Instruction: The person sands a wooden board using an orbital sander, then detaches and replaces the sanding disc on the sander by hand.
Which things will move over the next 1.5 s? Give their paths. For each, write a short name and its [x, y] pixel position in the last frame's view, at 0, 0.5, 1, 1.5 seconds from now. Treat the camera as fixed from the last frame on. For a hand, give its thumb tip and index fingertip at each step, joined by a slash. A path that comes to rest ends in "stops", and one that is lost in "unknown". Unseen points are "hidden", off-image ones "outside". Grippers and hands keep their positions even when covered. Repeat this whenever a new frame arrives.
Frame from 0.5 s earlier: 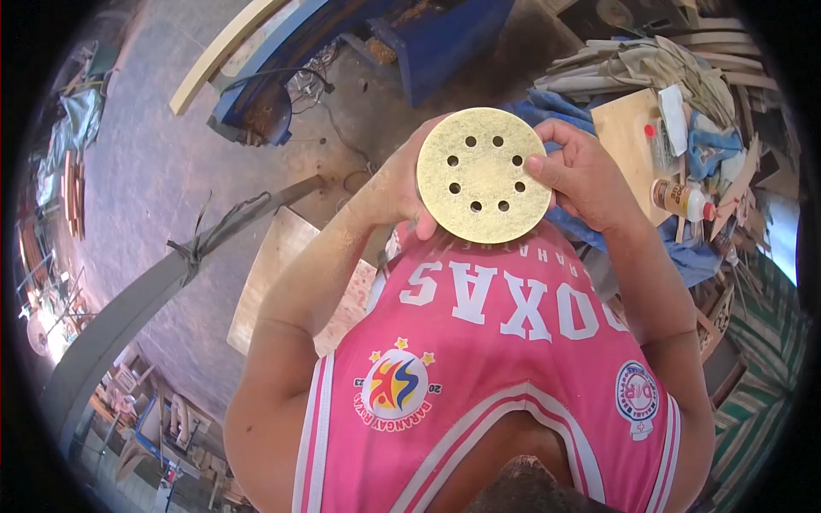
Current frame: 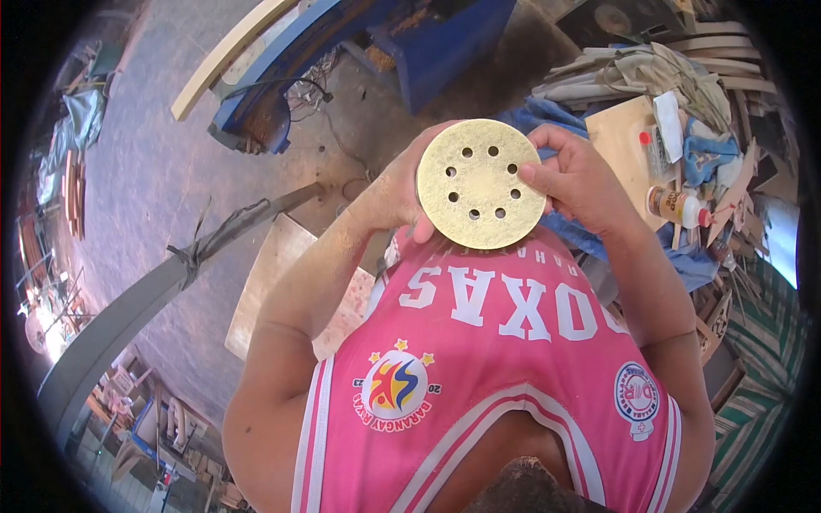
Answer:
teal orbital sander: [477, 208] [483, 203] [450, 138] [535, 45]
yellow sanding disc with holes: [482, 183] [485, 178] [438, 91] [504, 9]
left hand: [420, 243]/[471, 132] [437, 244]/[481, 129] [372, 114]/[440, 73] outside
right hand: [517, 166]/[521, 162] [520, 164]/[521, 158] [503, 128]/[502, 108] [559, 63]/[571, 49]

